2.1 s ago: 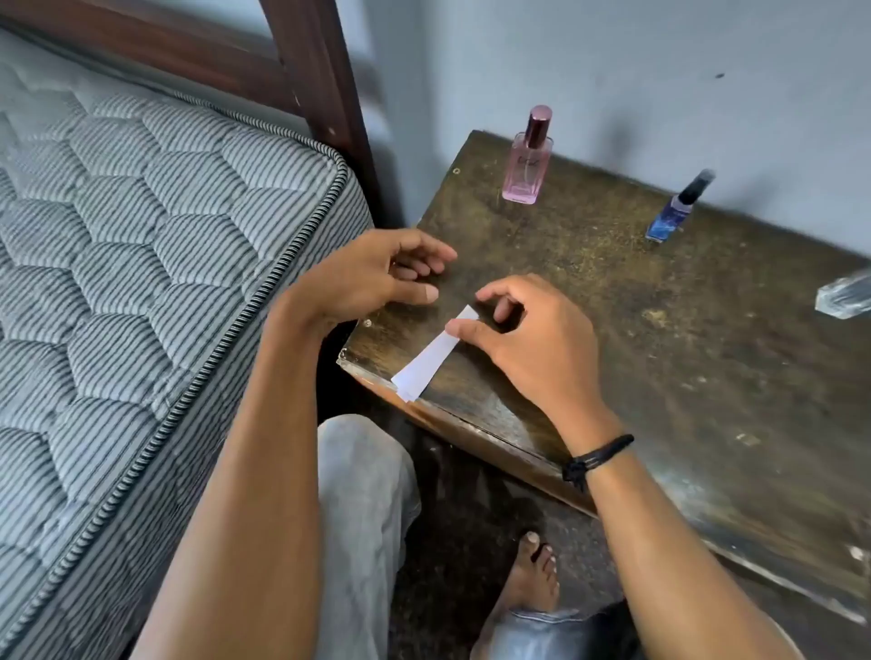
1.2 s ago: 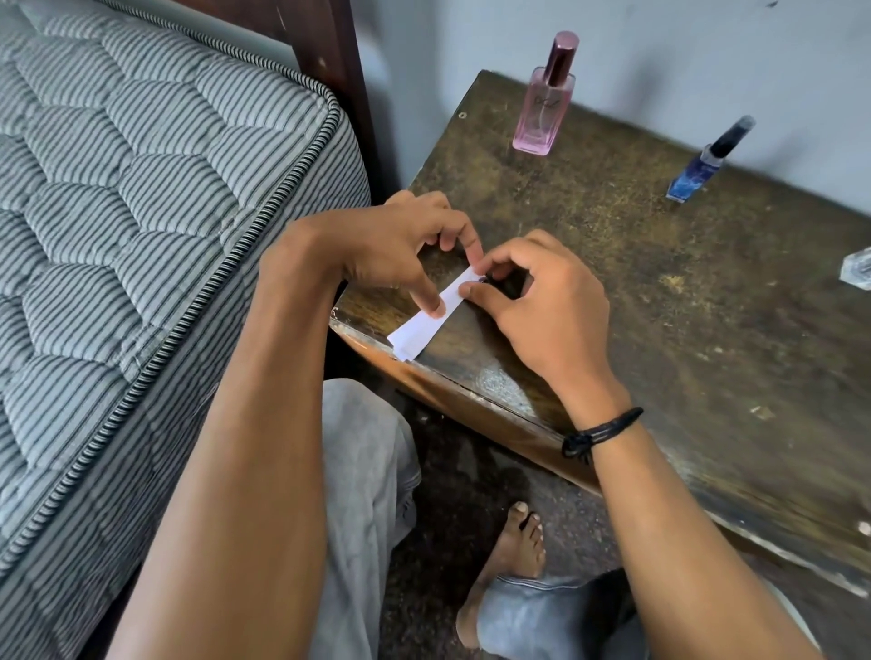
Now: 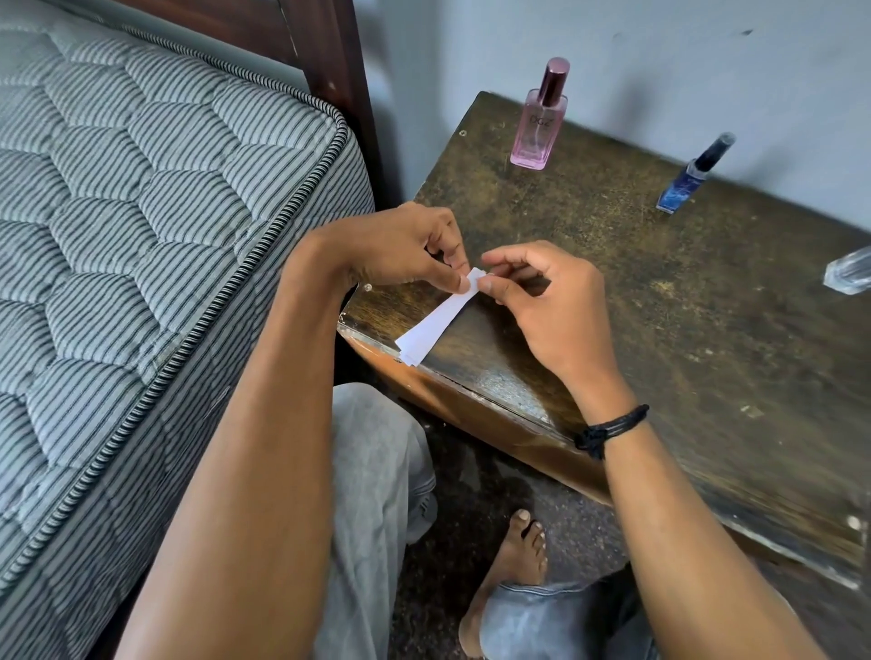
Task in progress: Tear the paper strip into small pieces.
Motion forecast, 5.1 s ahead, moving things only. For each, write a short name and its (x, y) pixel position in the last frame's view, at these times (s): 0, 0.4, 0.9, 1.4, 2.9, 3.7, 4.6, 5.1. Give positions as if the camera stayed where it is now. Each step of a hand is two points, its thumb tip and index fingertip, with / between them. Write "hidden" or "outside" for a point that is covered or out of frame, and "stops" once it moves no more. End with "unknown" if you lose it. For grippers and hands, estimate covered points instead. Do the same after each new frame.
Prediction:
stack of white paper strips: (440, 317) (441, 313) (443, 315) (438, 316) (441, 316) (445, 304) (455, 296) (454, 296)
single white paper strip: hidden hidden hidden hidden hidden (473, 278) (531, 253) (550, 242)
left hand: (471, 287)/(464, 284) (475, 287)/(468, 284) (478, 289)/(465, 284) (458, 287)/(463, 279) (463, 290)/(468, 276) (462, 300)/(490, 239) (468, 295)/(484, 275) (470, 295)/(486, 272)
right hand: (482, 282)/(484, 261) (489, 273)/(485, 257) (491, 275)/(494, 265) (403, 358)/(424, 329) (454, 304)/(457, 307) (474, 286)/(482, 290) (567, 230)/(568, 240) (601, 218)/(601, 229)

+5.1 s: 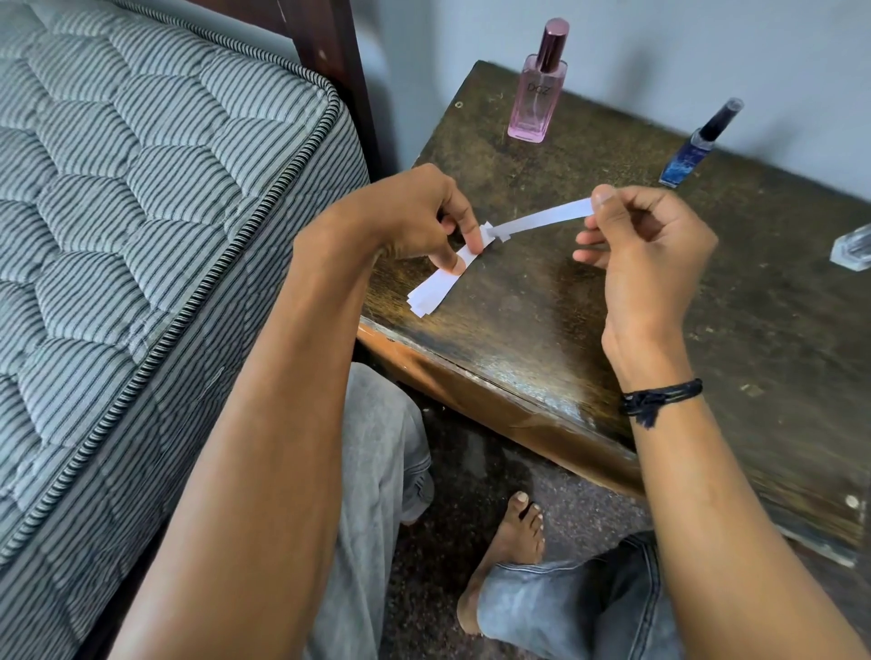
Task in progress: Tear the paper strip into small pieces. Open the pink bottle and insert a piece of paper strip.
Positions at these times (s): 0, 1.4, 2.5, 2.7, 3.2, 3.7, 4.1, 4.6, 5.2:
stack of white paper strips: (449, 274) (471, 272) stops
single white paper strip: (547, 216) (613, 192) (567, 292) (564, 298) (564, 295) (564, 298) (564, 299) (565, 296) (575, 298)
tiny white paper scrap: (502, 234) (524, 239) stops
left hand: (465, 272)/(482, 248) (469, 248)/(475, 236) (564, 258)/(584, 234) (563, 270)/(585, 246) (563, 271)/(578, 239) (559, 268)/(576, 244) (568, 265)/(573, 252) (568, 266)/(580, 244) (547, 198)/(557, 190)
right hand: (600, 191)/(600, 202) (659, 170)/(658, 182) (565, 319)/(568, 286) (559, 330)/(560, 290) (558, 331)/(559, 292) (560, 331)/(560, 292) (561, 330)/(561, 293) (563, 327)/(561, 294) (575, 303)/(572, 293)

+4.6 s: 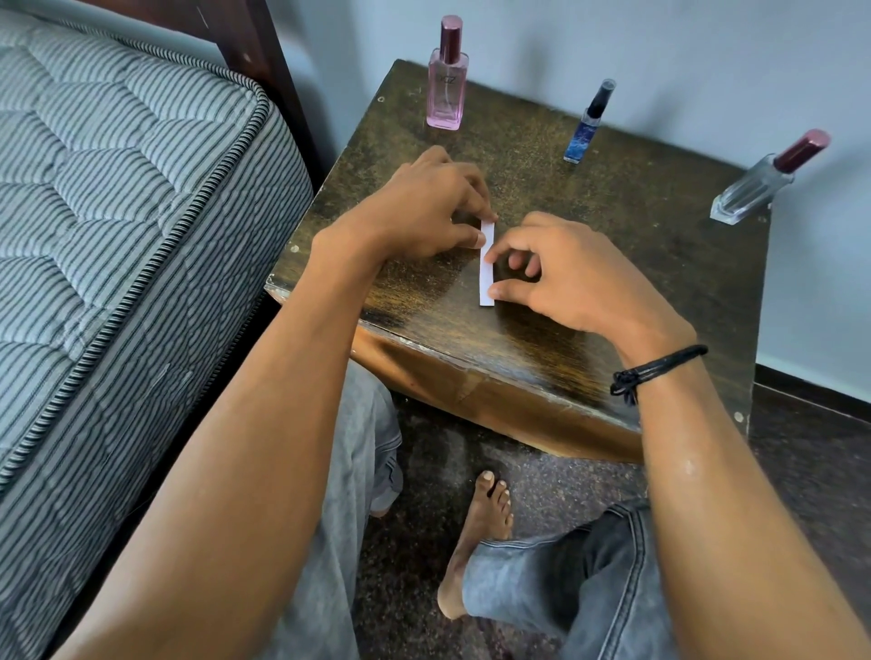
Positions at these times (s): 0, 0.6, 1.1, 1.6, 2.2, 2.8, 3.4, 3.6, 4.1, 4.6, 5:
pink glass perfume bottle: (445, 91) (445, 91) (445, 91) (445, 91) (450, 96) (498, 127) (524, 160) (529, 155) (516, 166) (526, 169) (547, 164)
metallic pink bottle cap: (450, 38) (450, 38) (450, 38) (450, 38) (451, 45) (495, 58) (519, 80) (513, 76) (491, 98) (452, 69) (460, 208)
left hand: (486, 236)/(498, 217) (460, 175)/(469, 168) (451, 155)/(452, 124) (484, 109)/(430, 59) (449, 100)/(432, 82) (474, 153)/(484, 113) (511, 162)/(526, 144) (505, 91)/(515, 84) (483, 95)/(486, 96) (443, 56)/(448, 65) (461, 224)/(467, 207)
right hand: (486, 290)/(483, 261) (494, 267)/(491, 259) (507, 256)/(511, 251) (526, 240)/(530, 238) (518, 241)/(522, 238) (560, 145)/(550, 141) (551, 138)/(513, 147) (546, 133)/(514, 136) (536, 135)/(502, 131) (546, 139)/(516, 135) (548, 140)/(563, 86)

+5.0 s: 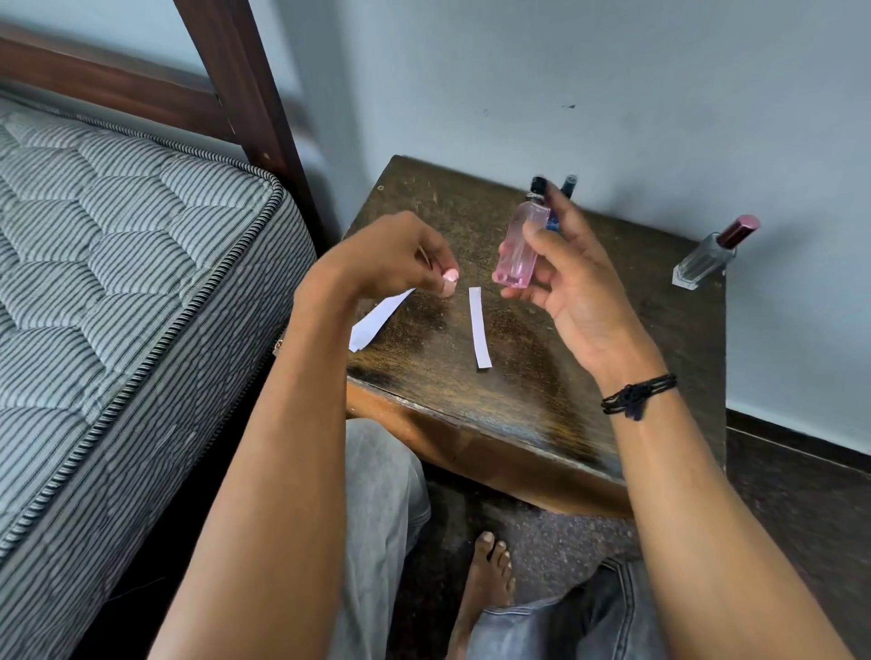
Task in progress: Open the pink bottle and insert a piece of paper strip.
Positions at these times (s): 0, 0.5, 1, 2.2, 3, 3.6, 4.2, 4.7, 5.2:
single white paper strip: (478, 328) (478, 328) (478, 330) (485, 291) (474, 283) (474, 284) (470, 284) stops
pink glass perfume bottle: (521, 246) (532, 259) (547, 272) (514, 290) (498, 298) (497, 297) (498, 301) (494, 302) (492, 305)
metallic pink bottle cap: (449, 280) (445, 299) hidden (443, 303) stops
left hand: (451, 294)/(456, 279) (442, 313)/(457, 294) (478, 286)/(485, 277) (465, 264)/(472, 251) (455, 270)/(457, 261) (455, 267)/(457, 258) (448, 260)/(450, 252) stops
right hand: (520, 229)/(531, 185) (530, 238)/(518, 196) (534, 246)/(519, 213) (493, 294)/(488, 254) (477, 305)/(478, 272) (475, 303)/(479, 273) (477, 308)/(475, 272) (474, 307)/(475, 274) (471, 310)/(475, 281)

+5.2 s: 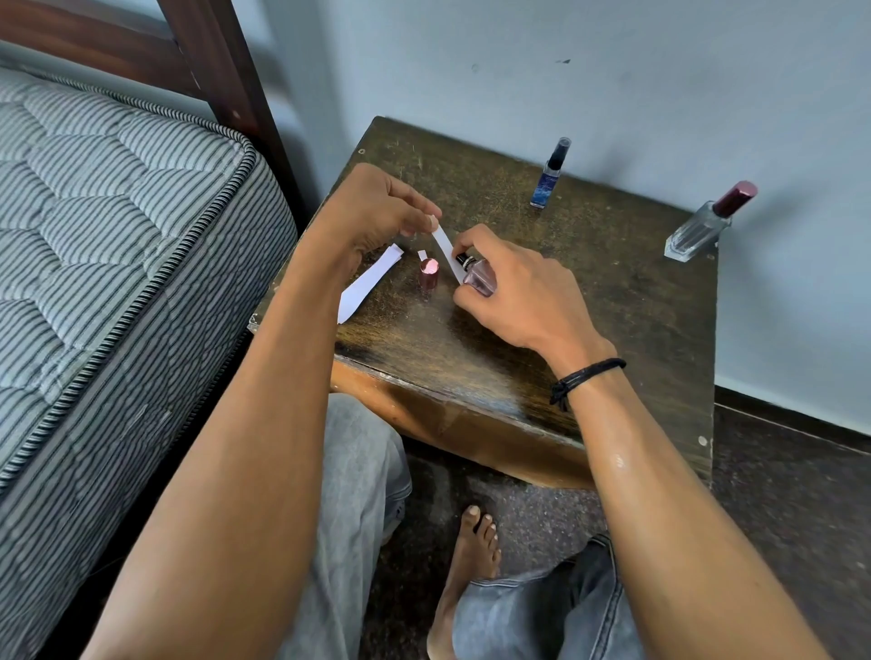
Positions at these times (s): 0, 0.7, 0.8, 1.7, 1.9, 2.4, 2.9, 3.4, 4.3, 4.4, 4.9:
single white paper strip: (449, 254) (457, 284) (450, 287) stops
pink glass perfume bottle: (479, 276) (507, 243) (517, 243) (513, 238) (509, 240) stops
metallic pink bottle cap: (429, 274) (429, 274) (429, 274) (429, 274) (429, 273) (428, 270) (461, 196) (523, 194) (526, 212) (523, 209) (520, 205)
left hand: (430, 232)/(432, 221) (449, 248)/(455, 236) (450, 246)/(459, 237) (434, 278)/(446, 253) (434, 294)/(452, 269) (426, 292)/(446, 270) (460, 214)/(469, 180) (519, 201)/(533, 166) (514, 223)/(540, 191) (513, 227)/(538, 190) (462, 224)/(471, 197)
right hand: (457, 282)/(461, 251) (476, 245)/(496, 206) (486, 230)/(508, 203) (498, 242)/(508, 203) (498, 247)/(507, 208) (495, 255)/(499, 212) (496, 269)/(509, 203) (497, 258)/(508, 208) (498, 254)/(504, 217) (496, 254)/(503, 215) (498, 263)/(508, 218)

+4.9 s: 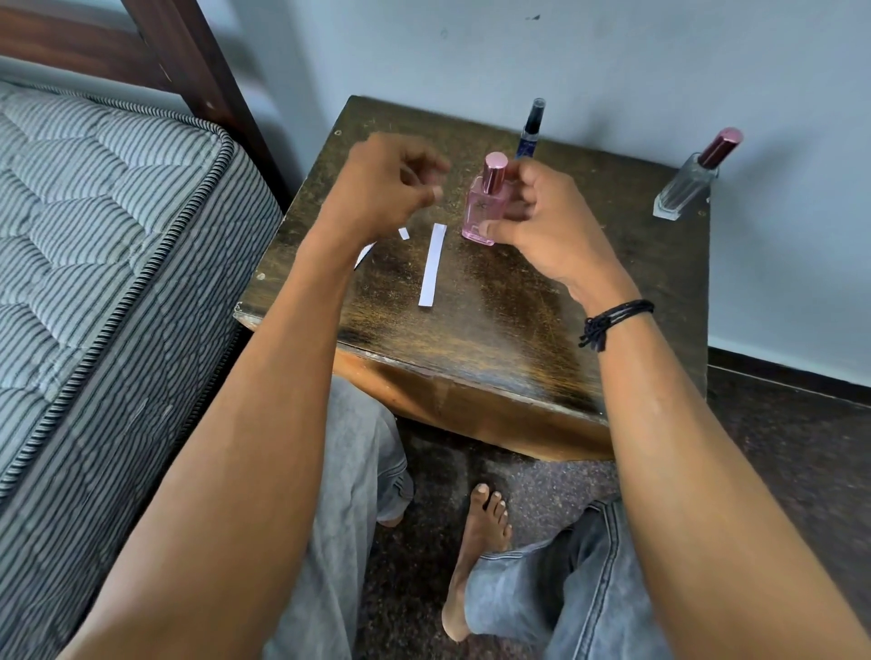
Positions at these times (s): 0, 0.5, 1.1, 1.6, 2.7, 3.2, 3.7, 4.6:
single white paper strip: (431, 265) (429, 272) (431, 222) (421, 202) (442, 188) (438, 179) (428, 177) (427, 164)
left hand: (440, 197)/(447, 168) (443, 241)/(449, 231) (405, 174)/(404, 158) (394, 154)/(393, 136) (432, 176)/(434, 163) (419, 167)/(419, 154) (409, 140)/(407, 122) (398, 145)/(396, 131)
right hand: (478, 234)/(484, 187) (490, 266)/(501, 195) (460, 276)/(462, 267) (451, 248)/(446, 235) (444, 217)/(445, 204) (451, 217)/(449, 203) (447, 228)/(446, 218) (448, 203)/(445, 192)

